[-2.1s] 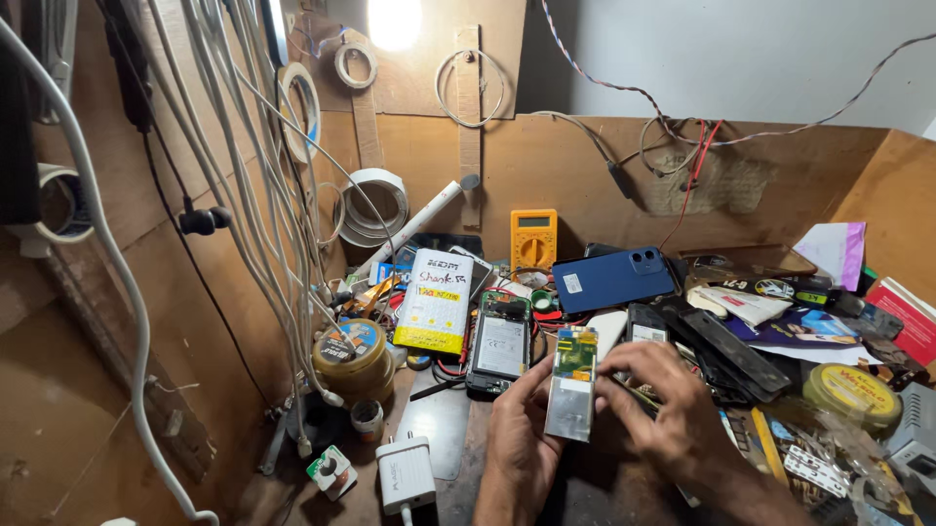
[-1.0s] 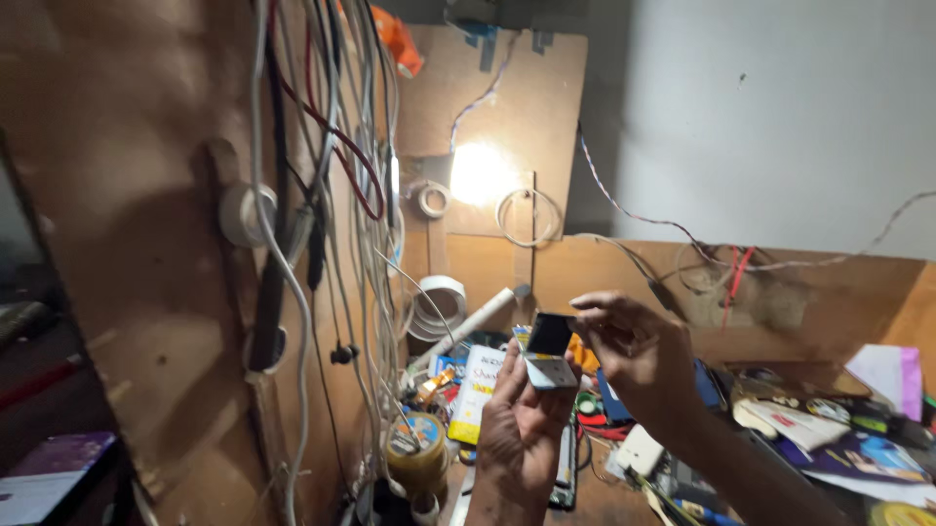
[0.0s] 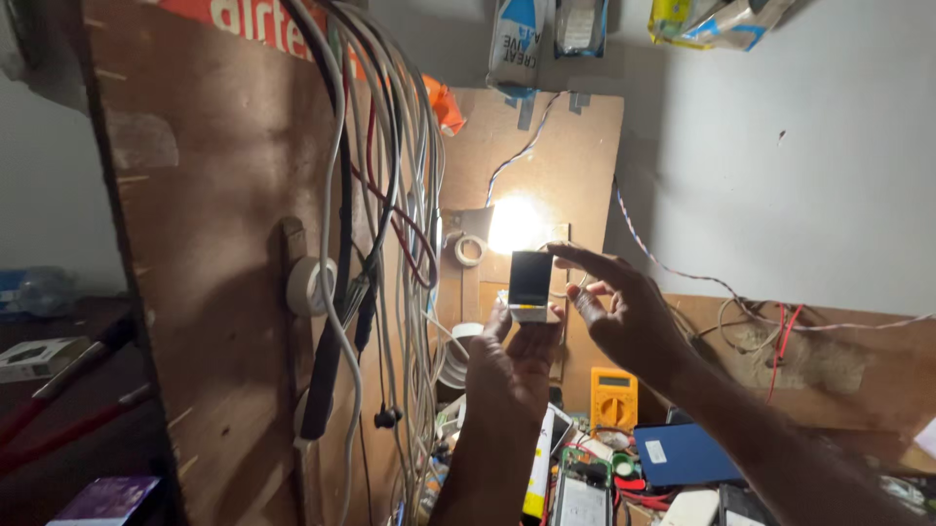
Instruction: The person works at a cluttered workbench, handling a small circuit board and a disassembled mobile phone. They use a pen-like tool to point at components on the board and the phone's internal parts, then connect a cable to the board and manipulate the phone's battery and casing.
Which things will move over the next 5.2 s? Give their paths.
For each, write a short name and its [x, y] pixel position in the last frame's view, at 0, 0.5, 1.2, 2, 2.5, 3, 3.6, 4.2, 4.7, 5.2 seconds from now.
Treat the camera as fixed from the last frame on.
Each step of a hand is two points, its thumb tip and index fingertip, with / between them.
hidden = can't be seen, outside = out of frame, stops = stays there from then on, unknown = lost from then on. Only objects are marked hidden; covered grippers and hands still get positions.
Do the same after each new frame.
small phone circuit board with LCD screen: [529, 304] [525, 284] [525, 325] [543, 364] [622, 452] [646, 489] outside outside stops
left hand: [501, 304]/[521, 302] [501, 293]/[516, 290] [499, 334]/[519, 331] [510, 366]/[530, 361] [591, 451]/[592, 417] [623, 493]/[620, 454] outside/[630, 482] outside/[617, 495] outside/[621, 498] outside/[633, 519]
right hand: [570, 286]/[552, 247] [566, 267]/[544, 233] [557, 303]/[532, 273] [563, 338]/[547, 311] [658, 433]/[651, 413] outside outside/[669, 491] outside/[663, 523] outside outside/[701, 517]

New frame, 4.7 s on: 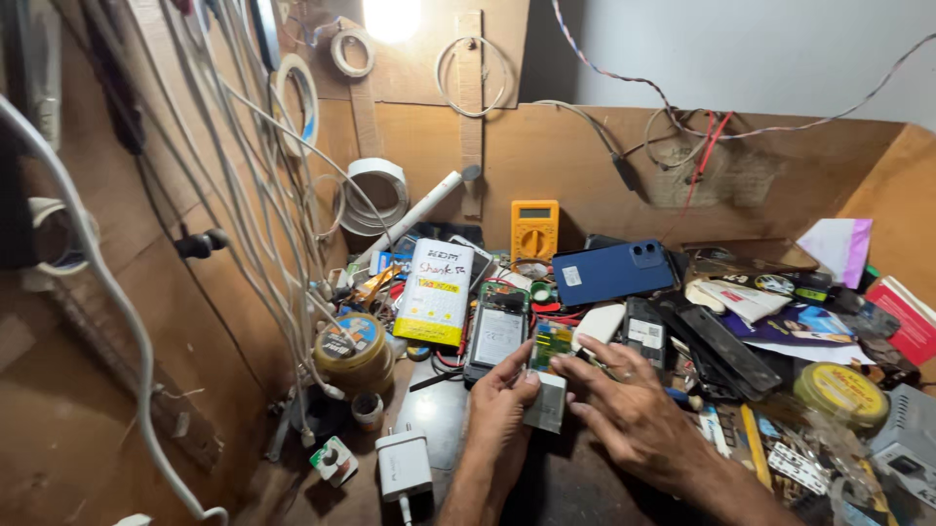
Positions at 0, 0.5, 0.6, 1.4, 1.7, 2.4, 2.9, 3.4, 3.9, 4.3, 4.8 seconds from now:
small phone circuit board with LCD screen: [548, 376] [553, 376] [556, 374] [569, 391] [564, 392] [567, 393] [567, 397] stops
left hand: [538, 374]/[539, 339] [541, 376]/[549, 356] [542, 373]/[549, 353] [572, 373]/[563, 381] [565, 374]/[560, 377] [550, 360]/[558, 384] [556, 375]/[556, 389] [555, 375]/[554, 389] [554, 377]/[555, 390] [549, 376]/[556, 376] [547, 375]/[555, 377]
right hand: [578, 409]/[564, 363] [608, 373]/[612, 344] [601, 356]/[607, 335] [582, 380]/[584, 371] [587, 382]/[579, 366] [583, 383]/[581, 368] [576, 382]/[575, 379] [582, 386]/[579, 384] [605, 391]/[605, 372] [575, 470]/[573, 419] [579, 466]/[572, 421]

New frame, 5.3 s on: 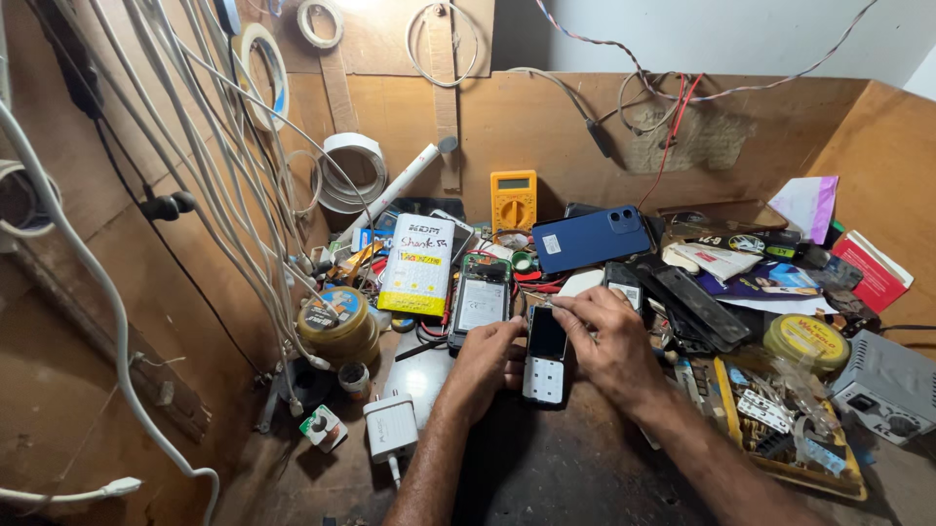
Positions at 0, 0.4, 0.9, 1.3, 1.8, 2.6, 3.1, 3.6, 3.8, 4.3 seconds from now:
small phone circuit board with LCD screen: [546, 357] [548, 356] [547, 357] [549, 356] [549, 359] [545, 339] [546, 341] [567, 326] [579, 339] [596, 340]
left hand: [516, 323]/[532, 338] [529, 337]/[534, 334] [526, 337]/[537, 331] [548, 319]/[541, 318] [574, 322]/[554, 325] [540, 305]/[539, 300] [545, 306]/[542, 298] [573, 336]/[550, 314] [584, 351]/[559, 322] [593, 321]/[573, 294]
right hand: [560, 316]/[559, 304] [583, 330]/[580, 320] [557, 334]/[556, 335] [561, 334]/[559, 333] [567, 353]/[560, 335] [603, 375]/[622, 359] [599, 376]/[617, 354] [605, 379]/[615, 355] [604, 377]/[615, 353] [594, 357]/[594, 336]

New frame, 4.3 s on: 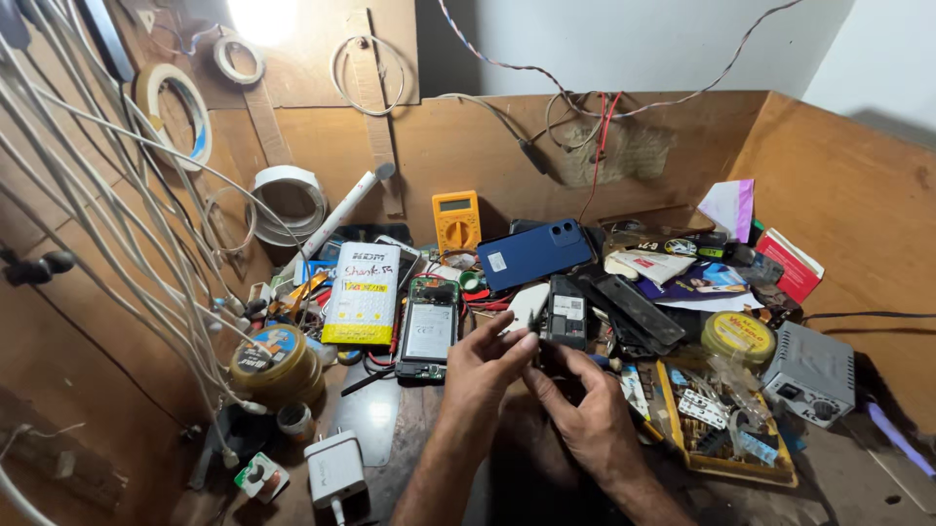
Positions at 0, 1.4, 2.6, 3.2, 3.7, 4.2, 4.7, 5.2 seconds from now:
small phone circuit board with LCD screen: [535, 355] [509, 401] [511, 394] stops
stack of black phone panels: [636, 314] [636, 314] [636, 314] [623, 302] [636, 291] [549, 318] [543, 329] [543, 329]
left hand: [531, 337]/[514, 310] [491, 368]/[467, 349] [545, 453]/[524, 362] [560, 394]/[538, 342] [547, 389]/[525, 346] [545, 382]/[526, 343] [527, 381]/[512, 347] [531, 379]/[517, 347]
right hand: [532, 374]/[535, 351] [546, 378]/[555, 374] [567, 378]/[579, 363] [618, 334]/[654, 307] [629, 325]/[664, 300] [547, 360]/[582, 316] [569, 333]/[615, 307] [629, 329]/[662, 318]

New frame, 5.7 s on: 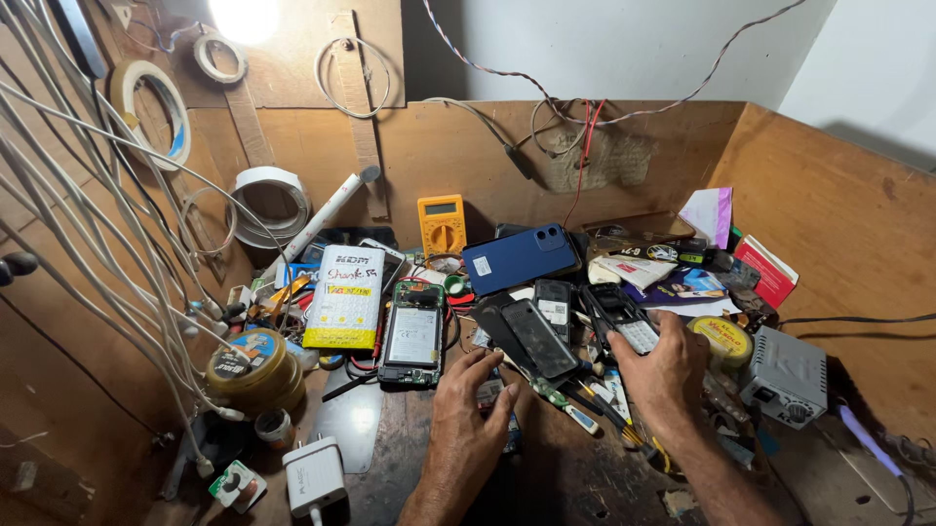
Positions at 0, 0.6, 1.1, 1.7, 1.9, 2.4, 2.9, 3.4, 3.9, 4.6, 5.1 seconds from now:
small phone circuit board with LCD screen: [500, 408] [500, 408] [490, 397] [491, 390] [479, 411] [471, 414] stops
black phone front casing with keypad: [626, 321] [459, 451] [459, 459] [475, 432] [460, 434] [450, 435] [447, 435] [447, 434] [448, 432] [470, 440] [469, 424]
left hand: [512, 390]/[501, 357] [400, 375]/[396, 366] [404, 416]/[396, 408] [428, 403]/[427, 399] [430, 398]/[429, 395] [421, 401]/[427, 394] [421, 404]/[428, 395] [421, 402]/[424, 393] [422, 405]/[429, 395] [429, 391]/[434, 403] [445, 399]/[440, 394]
right hand: [614, 338]/[656, 319] [452, 484]/[478, 404] [468, 417]/[519, 379] [492, 414]/[520, 379] [486, 434]/[508, 396] [484, 436]/[499, 396] [477, 438]/[491, 397] [470, 438]/[488, 401] [473, 438]/[487, 397] [474, 425]/[493, 391] [473, 431]/[489, 389]

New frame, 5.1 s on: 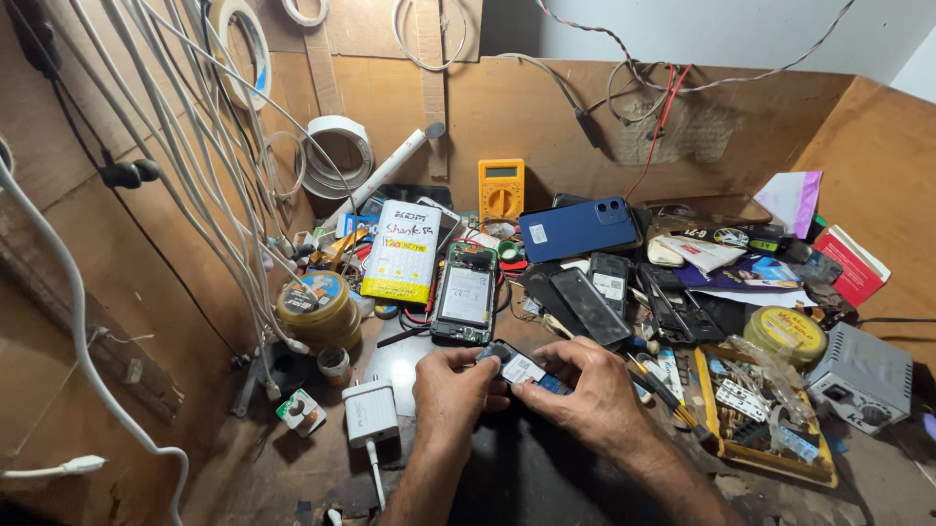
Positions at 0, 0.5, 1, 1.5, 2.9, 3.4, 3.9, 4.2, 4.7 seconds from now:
black phone front casing with keypad: [519, 384] [522, 381] [527, 393] [536, 401] [503, 384] stops
left hand: [493, 360]/[486, 356] [499, 349]/[497, 347] [497, 342]/[508, 333] [498, 339]/[496, 323] [471, 362]/[466, 331] stops

